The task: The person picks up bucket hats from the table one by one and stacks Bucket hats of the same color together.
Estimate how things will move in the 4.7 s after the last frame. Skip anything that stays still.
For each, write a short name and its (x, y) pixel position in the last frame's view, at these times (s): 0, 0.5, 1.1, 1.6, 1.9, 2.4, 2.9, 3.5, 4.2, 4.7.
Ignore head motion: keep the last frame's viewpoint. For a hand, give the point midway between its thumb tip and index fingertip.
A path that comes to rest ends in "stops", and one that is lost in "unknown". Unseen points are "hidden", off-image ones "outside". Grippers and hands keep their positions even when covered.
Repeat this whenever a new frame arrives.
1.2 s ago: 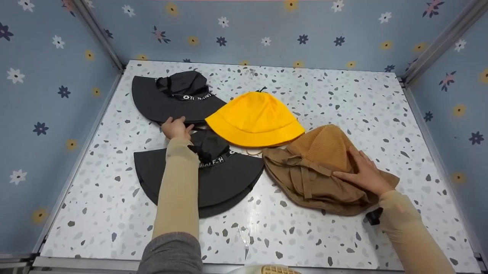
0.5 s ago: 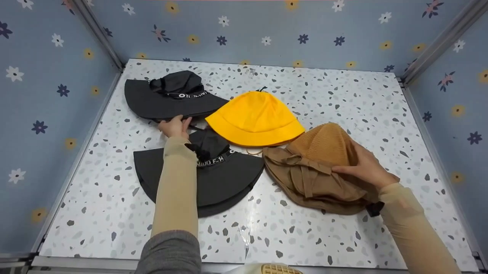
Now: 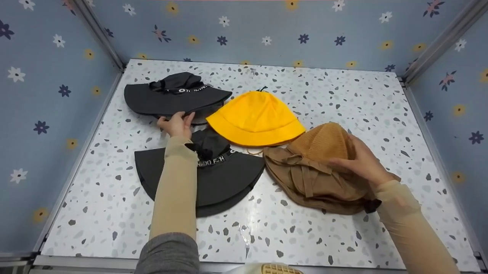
black bucket hat with white lettering: (177, 95) (183, 92) (203, 82) (230, 81) (245, 83) (262, 90) (270, 90) (276, 93) (273, 97) (270, 102)
left hand: (168, 111) (174, 111) (199, 100) (225, 103) (238, 105) (252, 112) (249, 112) (242, 105) (230, 101) (222, 99)
right hand: (330, 140) (316, 135) (300, 133) (294, 120) (294, 113) (293, 105) (295, 105) (300, 105) (307, 109) (308, 111)

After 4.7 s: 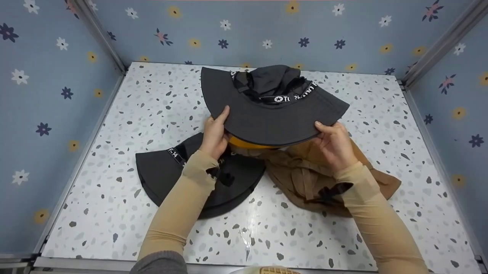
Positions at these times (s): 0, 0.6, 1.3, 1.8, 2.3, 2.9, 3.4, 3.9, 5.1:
black bucket hat with white lettering: (271, 104) (264, 107) (262, 112) (254, 114) (244, 123) (224, 141) (210, 158) (208, 163) (206, 159)
black bucket hat with white lettering: (217, 184) (217, 184) (217, 184) (217, 184) (217, 184) (217, 184) (217, 184) (217, 184) (199, 197)
left hand: (223, 101) (222, 105) (225, 112) (207, 107) (180, 103) (152, 113) (145, 135) (141, 140) (144, 135)
right hand: (308, 114) (310, 110) (307, 111) (301, 116) (293, 119) (278, 127) (264, 143) (261, 150) (253, 151)

